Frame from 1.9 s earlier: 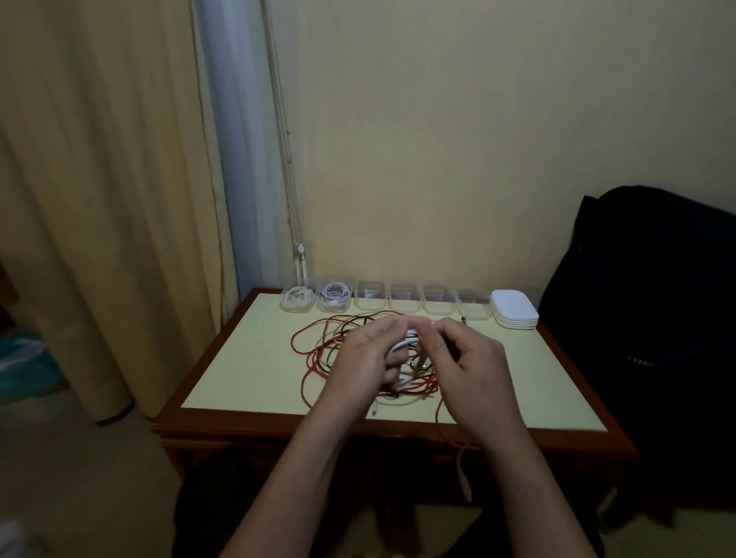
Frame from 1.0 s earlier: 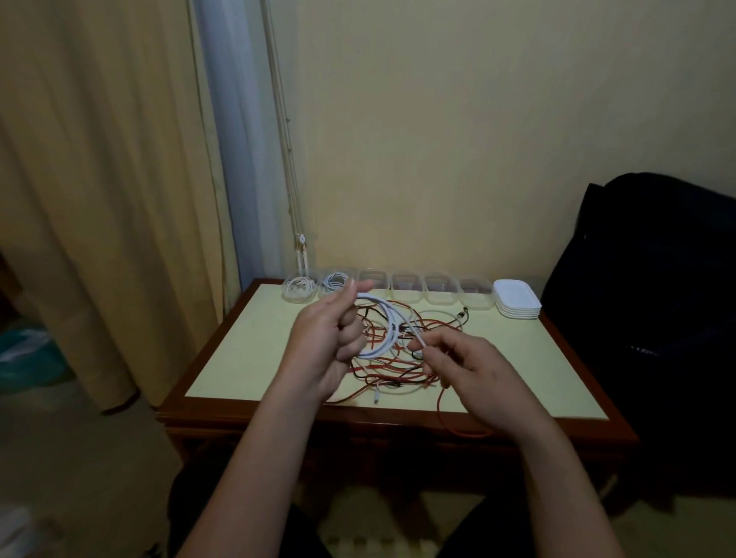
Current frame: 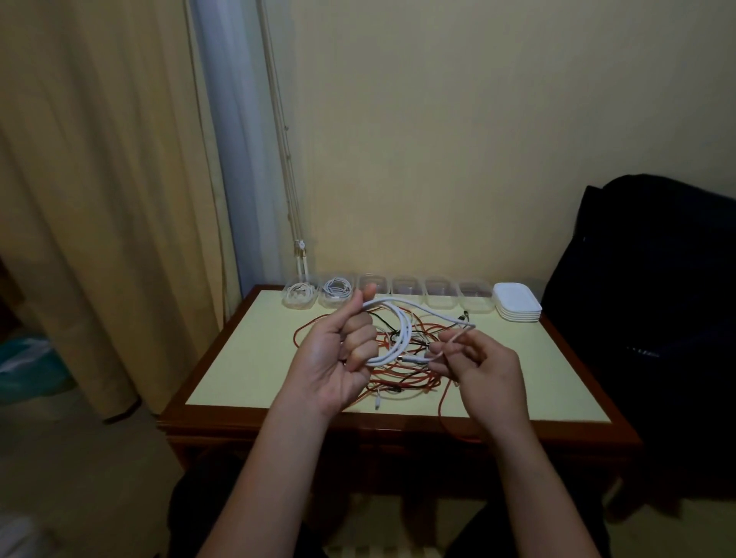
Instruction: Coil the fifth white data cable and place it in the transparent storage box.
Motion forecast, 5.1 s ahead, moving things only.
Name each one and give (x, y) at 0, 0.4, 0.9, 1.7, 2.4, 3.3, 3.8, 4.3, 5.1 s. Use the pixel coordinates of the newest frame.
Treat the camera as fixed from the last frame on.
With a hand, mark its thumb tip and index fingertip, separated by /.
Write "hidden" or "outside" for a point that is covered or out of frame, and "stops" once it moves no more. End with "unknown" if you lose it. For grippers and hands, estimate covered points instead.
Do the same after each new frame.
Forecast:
white data cable: (390, 333) (406, 343) (395, 341) (396, 350) (375, 333) (396, 322) (400, 342) (359, 322) (380, 296)
left hand: (362, 296)/(379, 290) (381, 307)/(398, 304) (371, 307)/(390, 306) (380, 317)/(392, 316) (345, 294)/(368, 295) (361, 291)/(381, 292) (386, 318)/(404, 317) (326, 285)/(341, 281) (352, 265)/(364, 259)
right hand: (451, 346)/(441, 338) (431, 342)/(429, 325) (392, 351)/(382, 342) (431, 367)/(417, 353) (501, 336)/(493, 334) (405, 335)/(377, 320) (410, 348)/(397, 336) (448, 358)/(429, 355) (425, 345)/(423, 337)

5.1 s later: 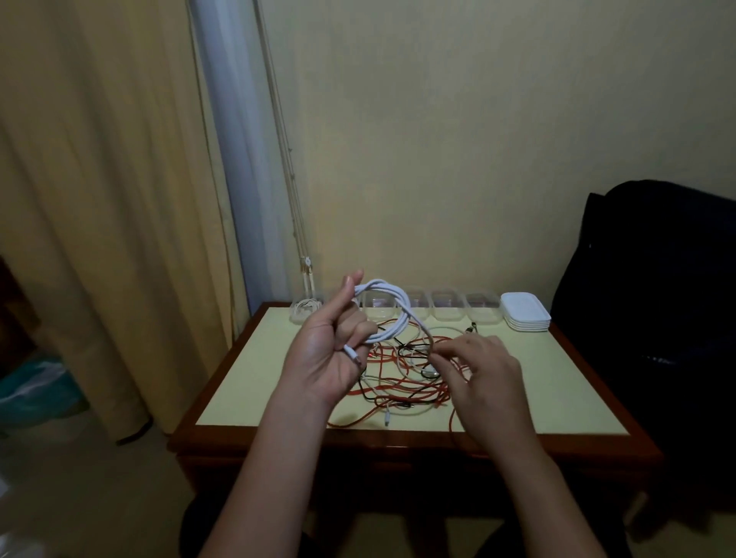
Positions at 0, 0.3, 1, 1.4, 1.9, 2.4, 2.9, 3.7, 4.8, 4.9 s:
white data cable: (384, 313) (402, 317) (390, 317) (407, 324) (424, 352) (391, 347) (375, 339) (430, 323) (411, 351) (407, 341)
left hand: (355, 284)/(367, 277) (374, 292)/(386, 286) (361, 291)/(373, 290) (384, 294)/(395, 295) (408, 301)/(432, 313) (372, 302)/(387, 307) (350, 293)/(357, 297) (389, 298)/(400, 300) (363, 369)/(342, 356) (350, 366)/(327, 351)
right hand: (431, 360)/(428, 352) (431, 337)/(433, 330) (400, 353)/(392, 333) (423, 333)/(400, 325) (453, 351)/(410, 344) (409, 372)/(405, 375) (434, 375)/(433, 394) (447, 344)/(448, 329) (413, 341)/(416, 338) (408, 330)/(414, 329)

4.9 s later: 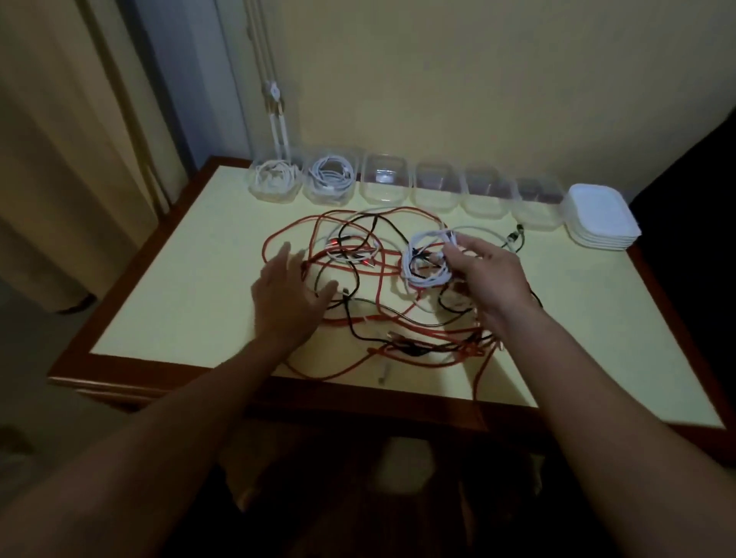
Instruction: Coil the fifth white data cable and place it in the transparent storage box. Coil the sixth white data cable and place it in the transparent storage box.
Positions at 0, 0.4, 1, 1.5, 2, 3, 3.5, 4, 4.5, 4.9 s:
white data cable: (429, 259) (406, 187) (380, 186) stops
white data cable: hidden (444, 305) (444, 305) (444, 305) (440, 295) outside outside (489, 57) (523, 85) (554, 165)
left hand: (332, 283)/(298, 255) (332, 262)/(297, 230) (332, 254)/(292, 223) (330, 250)/(290, 226) (320, 256)/(277, 235) (457, 53)/(466, 80) outside outside outside/(536, 35) unknown
right hand: (437, 246)/(444, 239) (417, 176)/(408, 171) (384, 164)/(385, 165) (375, 197)/(372, 197) (421, 305)/(425, 313) outside outside outside (727, 40)/(675, 67) unknown

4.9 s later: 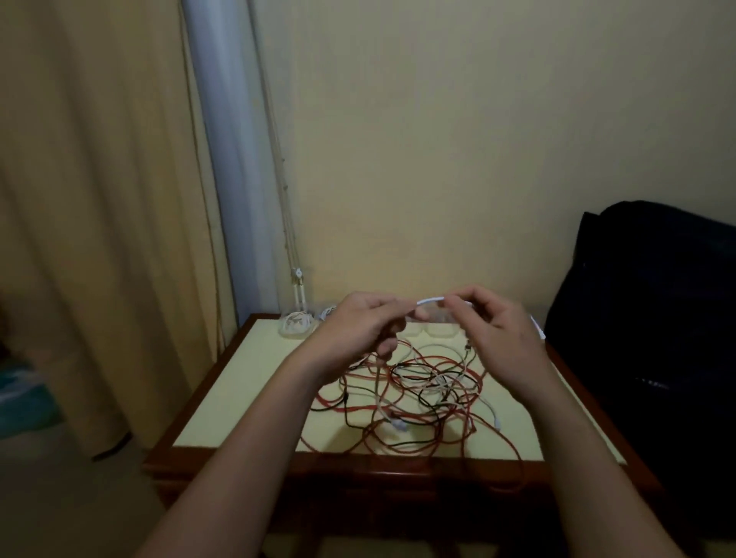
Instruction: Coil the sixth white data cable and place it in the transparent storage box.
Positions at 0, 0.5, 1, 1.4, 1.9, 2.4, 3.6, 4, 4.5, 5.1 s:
white data cable: (430, 300) (416, 295) (396, 355) (427, 361) (436, 382) (369, 343) (438, 410) (434, 402) (398, 374) (326, 347)
left hand: (413, 305)/(426, 323) (340, 298)/(366, 294) (366, 314)/(381, 318) (414, 349)/(439, 369) (429, 351)/(449, 353) (326, 313)/(357, 310) (430, 363)/(457, 361) (423, 358)/(449, 361) (367, 335)/(394, 333) (277, 330)/(300, 307)
right hand: (448, 295)/(440, 306) (493, 337)/(490, 343) (448, 378)/(449, 397) (442, 342)/(447, 351) (444, 354)/(433, 369) (474, 373)/(479, 382) (453, 359)/(446, 371) (442, 360)/(449, 402) (454, 363)/(457, 396) (465, 391)/(464, 399)

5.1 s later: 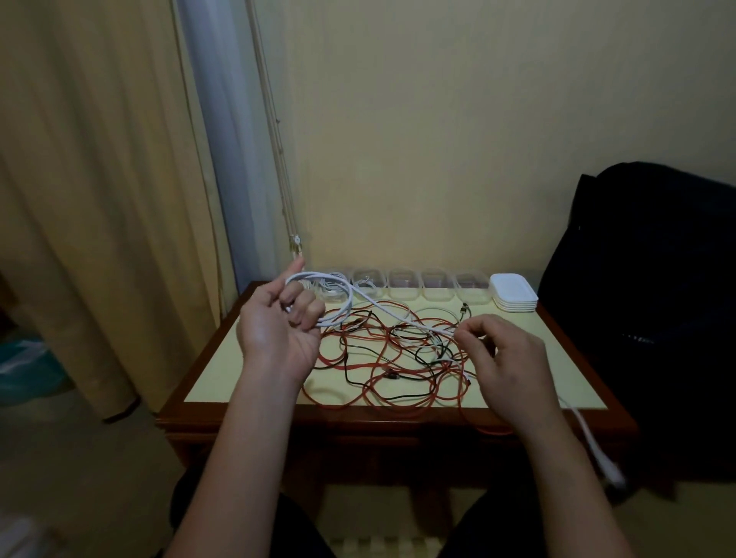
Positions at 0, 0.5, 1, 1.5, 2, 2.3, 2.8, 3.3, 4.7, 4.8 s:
white data cable: (329, 301) (409, 337) (417, 353) (389, 319) (419, 341) (415, 339) (410, 337) (421, 351) (387, 331) (391, 333)
left hand: (283, 280)/(304, 260) (392, 300)/(401, 276) (410, 306)/(438, 303) (357, 274)/(382, 268) (398, 299)/(423, 293) (394, 295)/(422, 290) (390, 294)/(418, 289) unknown
right hand: (460, 334)/(459, 341) (439, 318)/(436, 337) (430, 316)/(423, 327) (430, 343)/(421, 336) (472, 312)/(473, 308) (474, 318)/(472, 312) (464, 318)/(467, 311) (467, 323)/(466, 315) (470, 329)/(466, 324) (478, 328)/(472, 324)

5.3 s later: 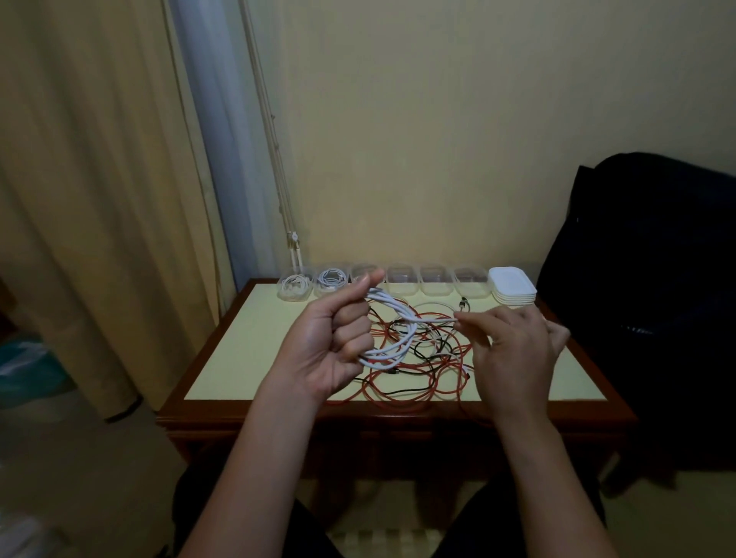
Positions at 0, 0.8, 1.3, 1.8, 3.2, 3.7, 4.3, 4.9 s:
white data cable: (391, 329) (399, 326) (395, 327) (371, 335) (410, 304) (417, 309) (405, 317) (434, 307)
left hand: (370, 285)/(388, 277) (374, 287)/(392, 279) (374, 294)/(392, 294) (340, 291)/(356, 286) (377, 282)/(394, 278) (382, 286)/(400, 284) (374, 281)/(392, 281) (392, 311)/(403, 311)
right hand: (462, 328)/(460, 317) (422, 334)/(414, 315) (394, 342)/(381, 324) (424, 381)/(419, 371) (424, 327)/(425, 316) (418, 326)/(406, 318) (405, 346)/(404, 322) (441, 324)/(477, 289)

